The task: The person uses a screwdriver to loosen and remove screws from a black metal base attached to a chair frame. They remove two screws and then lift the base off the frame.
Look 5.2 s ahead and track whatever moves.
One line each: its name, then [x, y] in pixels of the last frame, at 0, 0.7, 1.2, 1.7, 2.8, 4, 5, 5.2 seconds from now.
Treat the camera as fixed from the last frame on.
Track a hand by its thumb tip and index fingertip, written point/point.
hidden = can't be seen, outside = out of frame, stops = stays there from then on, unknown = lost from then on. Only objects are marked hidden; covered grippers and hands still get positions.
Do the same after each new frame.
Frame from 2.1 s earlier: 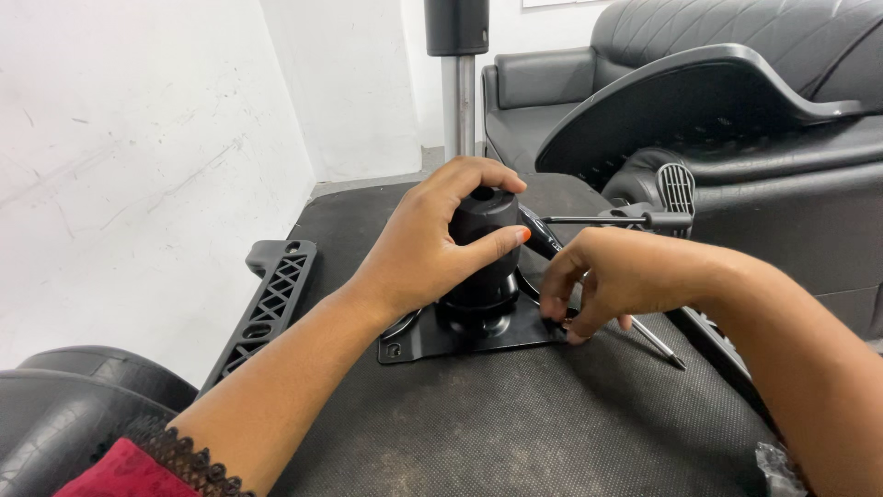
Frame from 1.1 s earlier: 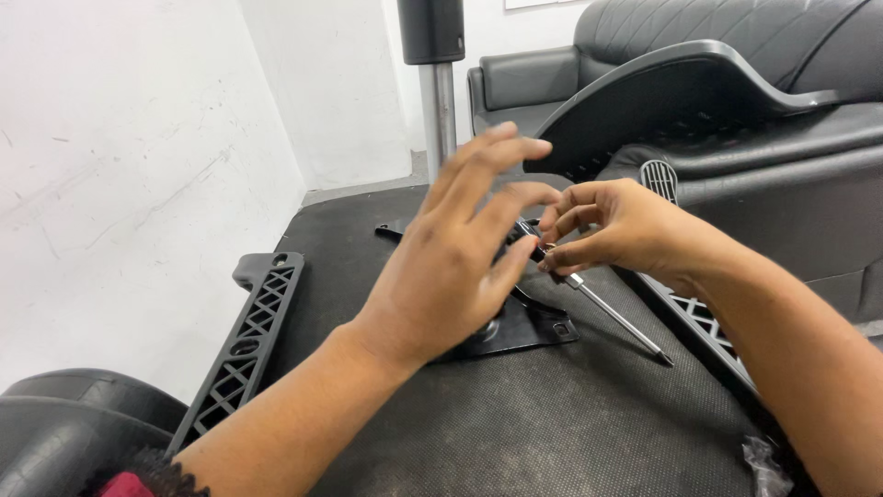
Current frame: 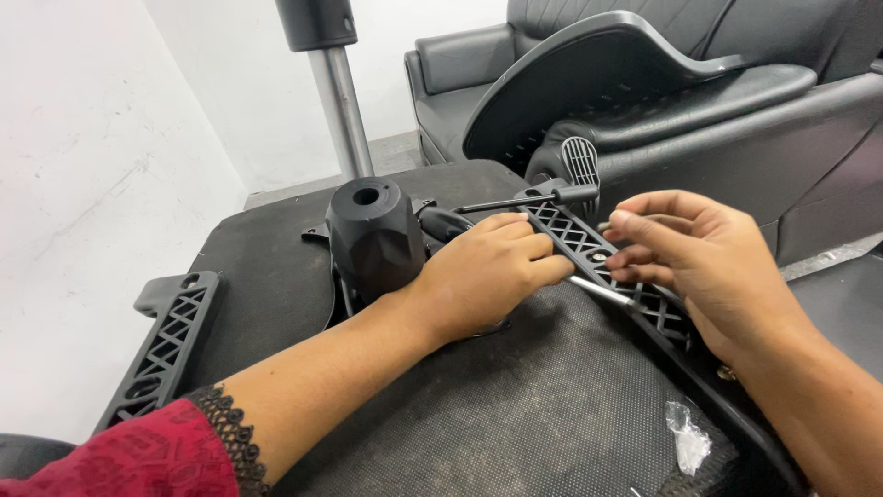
black-handled screwdriver: [504, 254] [723, 266] [742, 275] [759, 293] [797, 386] [797, 422] hidden hidden
small metal screw: [604, 226] [771, 361] [850, 426] [859, 441] hidden hidden hidden hidden
left hand: [539, 273]/[564, 269] [749, 270]/[746, 271] [816, 280]/[814, 283] [826, 313]/[826, 317] [765, 371]/[776, 372] [791, 307]/[793, 281] [554, 182]/[511, 140] [496, 138]/[467, 74]
right hand: [626, 218]/[619, 217] [833, 290]/[818, 301] [864, 423]/[849, 422] outside/[875, 431] [806, 293]/[788, 366] [798, 391]/[840, 366] [464, 232]/[449, 193] [443, 293]/[421, 220]

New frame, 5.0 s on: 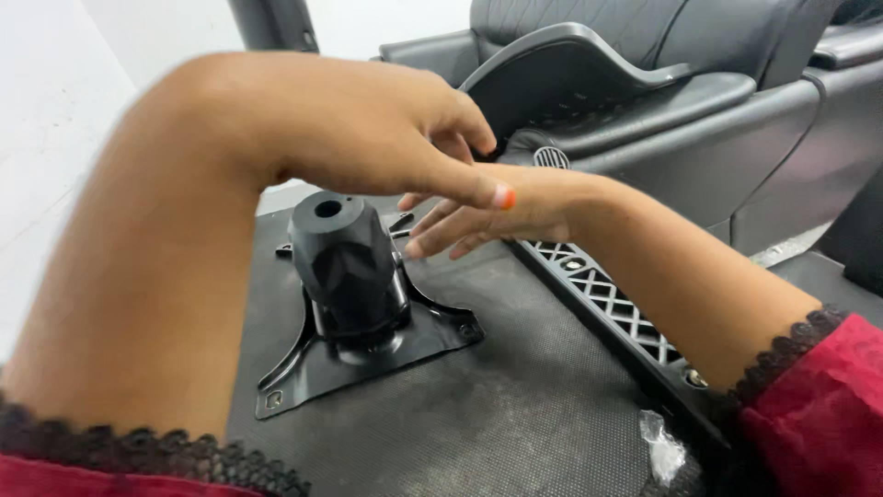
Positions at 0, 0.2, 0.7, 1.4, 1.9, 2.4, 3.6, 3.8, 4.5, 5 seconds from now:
black metal chair base mechanism with gas cylinder: [355, 293] [355, 293] [358, 292] [354, 287] [354, 278] [351, 273] [350, 267] [350, 263] [360, 254] [371, 257]
left hand: [503, 203]/[462, 160] [443, 162]/[415, 97] [289, 208]/[299, 171] [331, 391]/[294, 329] [349, 380]/[285, 347] [343, 368]/[280, 335] [341, 357]/[300, 312] [339, 354]/[297, 314] [350, 288]/[293, 244] [383, 227]/[324, 185]
right hand: [422, 252]/[408, 211] [405, 313]/[382, 239] [393, 338]/[365, 250] [382, 336]/[370, 271] [385, 326]/[427, 272] [412, 348]/[433, 279] [347, 317]/[389, 281] [333, 317]/[378, 269] [399, 279]/[419, 246] [473, 225]/[489, 208]

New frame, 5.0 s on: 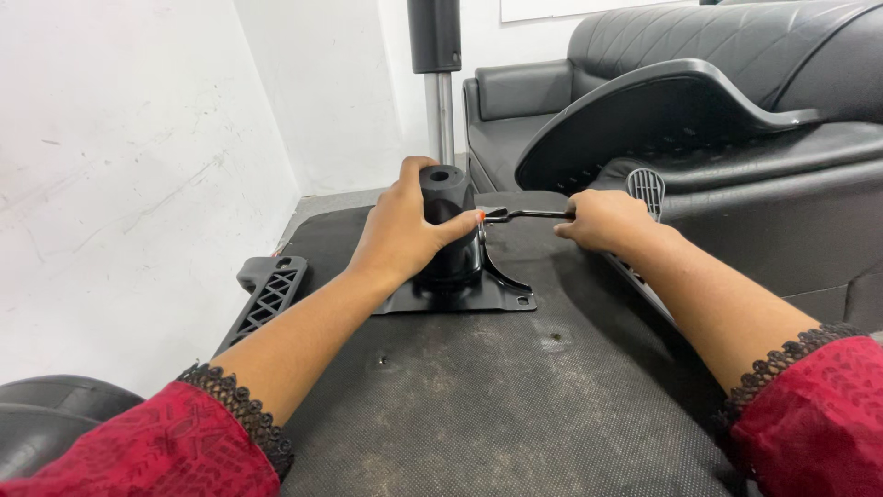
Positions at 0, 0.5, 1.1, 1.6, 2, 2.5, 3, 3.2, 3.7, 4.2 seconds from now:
black metal chair base mechanism with gas cylinder: [455, 248] [447, 242] [455, 235] [459, 223] [460, 220] [464, 217] [462, 212] [461, 212] [445, 208] [447, 210]
left hand: [483, 219]/[434, 175] [464, 210]/[418, 161] [462, 202]/[420, 153] [457, 194]/[424, 142] [458, 191]/[428, 141] [459, 185]/[434, 139] [437, 181]/[423, 143] [425, 183]/[412, 146] [414, 192]/[376, 141] [427, 192]/[369, 141]
right hand: [555, 233]/[572, 220] [557, 233]/[571, 223] [547, 228]/[581, 229] [557, 224]/[591, 229] [558, 224]/[592, 231] [561, 224]/[596, 231] [542, 225]/[568, 232] [528, 234]/[549, 242] [468, 258]/[487, 253] [418, 274]/[427, 258]

